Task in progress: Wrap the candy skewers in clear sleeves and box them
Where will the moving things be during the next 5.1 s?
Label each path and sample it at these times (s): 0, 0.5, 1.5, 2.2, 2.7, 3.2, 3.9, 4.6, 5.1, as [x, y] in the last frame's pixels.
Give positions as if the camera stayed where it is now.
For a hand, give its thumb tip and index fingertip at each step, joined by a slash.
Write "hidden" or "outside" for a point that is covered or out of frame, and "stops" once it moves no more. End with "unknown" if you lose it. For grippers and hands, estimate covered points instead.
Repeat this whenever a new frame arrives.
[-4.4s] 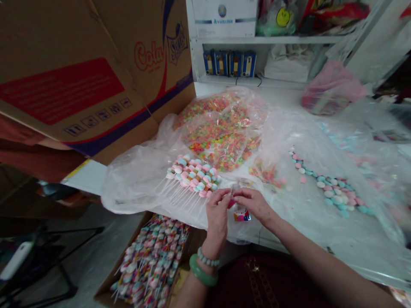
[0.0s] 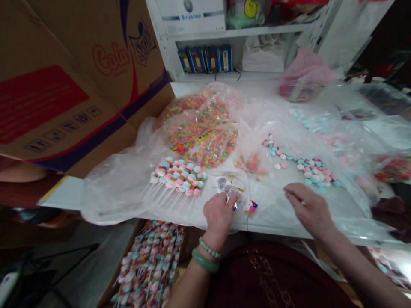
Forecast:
clear printed sleeve: [229, 193] [238, 201] hidden [181, 205] [191, 192] [193, 185] stops
pastel marshmallow candy skewer: hidden hidden [179, 190] [195, 185] [220, 173] [214, 195] [216, 199] [211, 197] [212, 197]
left hand: [234, 196]/[227, 205] [231, 207]/[235, 208] unknown
right hand: [288, 196]/[283, 191] [243, 204]/[243, 205] [171, 201]/[175, 204] [194, 213]/[196, 218] [226, 195]/[224, 201] [233, 208]/[231, 213] [226, 213]/[226, 221] [224, 210]/[223, 213] [224, 207]/[224, 212]

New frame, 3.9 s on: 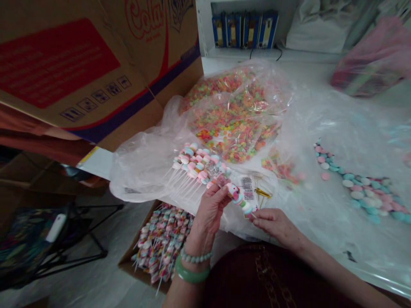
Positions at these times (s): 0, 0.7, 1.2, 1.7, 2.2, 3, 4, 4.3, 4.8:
clear printed sleeve: [223, 182] [219, 181] [219, 182] [215, 182] [216, 181] [212, 184] [217, 184] [213, 182] [215, 179]
pastel marshmallow candy skewer: [241, 199] [237, 197] [237, 197] [236, 196] [232, 195] [231, 195] [229, 195] [231, 191] [231, 189]
left hand: [229, 186]/[229, 182] [224, 185]/[224, 180] [228, 186]/[228, 187] [224, 185]/[223, 184] [225, 185]/[224, 185] [218, 185]/[219, 185] [222, 186]/[221, 182] [220, 184]/[219, 183] [228, 184]/[226, 184]
right hand: [253, 220]/[250, 227] [252, 217]/[248, 219] [251, 212]/[250, 216] [251, 210]/[249, 215] [248, 212]/[247, 215] [251, 205]/[247, 209] [246, 212]/[243, 216] [247, 204]/[247, 211] [247, 204]/[245, 208]

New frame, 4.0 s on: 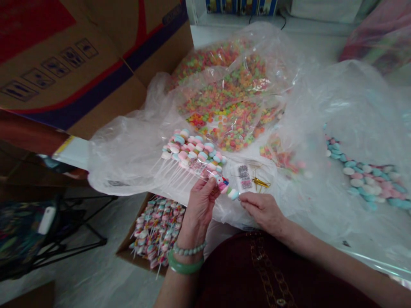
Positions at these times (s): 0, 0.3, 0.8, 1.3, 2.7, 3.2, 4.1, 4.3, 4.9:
clear printed sleeve: [211, 175] [206, 173] [209, 170] [200, 175] [200, 177] [206, 176] [207, 175] [208, 173] [201, 175]
pastel marshmallow candy skewer: [225, 187] [227, 182] [226, 181] [223, 182] [218, 181] stops
left hand: [216, 177]/[216, 173] [214, 175]/[213, 174] [223, 176]/[221, 175] [208, 172]/[209, 169] [204, 170]/[207, 169] [221, 178]/[216, 173] [215, 175]/[214, 173] [212, 174]/[214, 171] [204, 170]/[204, 173]
right hand: [242, 204]/[239, 208] [244, 196]/[244, 202] [244, 196]/[242, 199] [246, 193]/[245, 197] [237, 189]/[235, 194] [237, 189]/[237, 193] [236, 192]/[236, 198] [230, 192]/[229, 198] [236, 191]/[235, 196]

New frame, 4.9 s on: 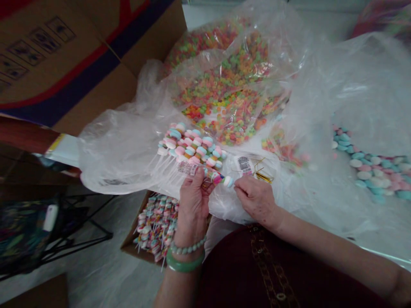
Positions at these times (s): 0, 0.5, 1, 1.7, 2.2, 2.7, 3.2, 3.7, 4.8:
clear printed sleeve: [199, 172] [198, 176] [195, 176] [199, 178] [199, 176] [205, 174] [212, 172] [205, 167] [200, 179]
pastel marshmallow candy skewer: [217, 178] [215, 181] [213, 183] [215, 184] [217, 181] [219, 179] [221, 176] [217, 174] [210, 184]
left hand: [202, 167]/[202, 169] [197, 167]/[199, 169] [192, 166]/[205, 166] [199, 168]/[210, 170] [201, 170]/[206, 171] [218, 175]/[215, 172] [224, 175]/[222, 172] [204, 169]/[205, 166] [202, 173]/[204, 173]
right hand: [237, 187]/[237, 193] [237, 190]/[236, 195] [232, 194]/[232, 199] [233, 195]/[233, 201] [235, 189]/[235, 194] [236, 188]/[233, 193] [238, 191]/[236, 195] [237, 188]/[236, 190] [234, 194]/[233, 201]

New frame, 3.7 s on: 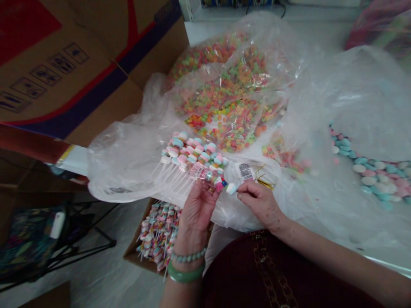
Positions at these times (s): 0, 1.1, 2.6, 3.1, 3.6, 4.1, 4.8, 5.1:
clear printed sleeve: [207, 175] [202, 188] [197, 186] [203, 185] [206, 190] [210, 189] [207, 195] [210, 205]
pastel marshmallow candy skewer: [218, 182] [212, 192] [210, 195] [209, 189] [210, 193] [213, 189] [208, 196] [213, 206]
left hand: [206, 178]/[207, 174] [203, 182]/[206, 181] [207, 185]/[204, 175] [206, 182]/[205, 176] [211, 188]/[207, 180] [220, 190]/[215, 181] [220, 193]/[231, 195] [233, 207]/[236, 193]
right hand: [239, 196]/[238, 198] [236, 203]/[234, 209] [231, 209]/[233, 214] [232, 202]/[231, 207] [228, 208]/[229, 210] [236, 200]/[228, 190] [231, 218]/[224, 211] [233, 208]/[234, 216]

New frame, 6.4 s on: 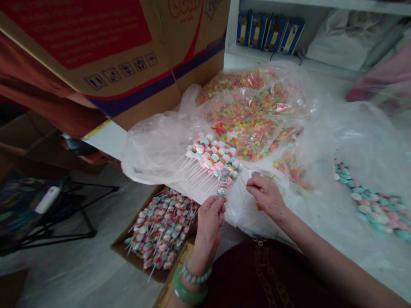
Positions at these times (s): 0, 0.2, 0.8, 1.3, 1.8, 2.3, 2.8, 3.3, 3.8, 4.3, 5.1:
clear printed sleeve: [223, 186] [235, 183] [243, 185] [263, 222] [250, 180] [245, 216] [276, 201] [324, 175] [327, 186] stops
pastel marshmallow candy skewer: [222, 188] [235, 186] [242, 187] [263, 222] [249, 182] [245, 216] [276, 203] [324, 175] [327, 186] stops
gold twist tie: hidden [226, 201] [232, 195] [242, 227] [244, 193] hidden hidden hidden [333, 197] stops
clear printed sleeve: [257, 183] [257, 183] [257, 183] [257, 183] [257, 183] [257, 183] [257, 183] [257, 183] [257, 183] [262, 191] [209, 207]
left hand: [225, 197]/[225, 205] [236, 201]/[233, 207] [240, 198]/[236, 209] [242, 227]/[242, 231] [237, 205]/[243, 204] [254, 208]/[258, 216] [266, 203]/[278, 193] [257, 203]/[258, 197] [254, 202]/[256, 201] [250, 202]/[251, 201] [215, 198]/[213, 201]
right hand: [246, 188]/[243, 191] [237, 201]/[229, 202] [241, 201]/[239, 198] [244, 230]/[239, 219] [247, 199]/[246, 207] [255, 207]/[257, 212] [289, 213]/[288, 216] [332, 187]/[326, 187] [281, 203]/[279, 194] [278, 197]/[274, 190] [229, 196]/[223, 196]

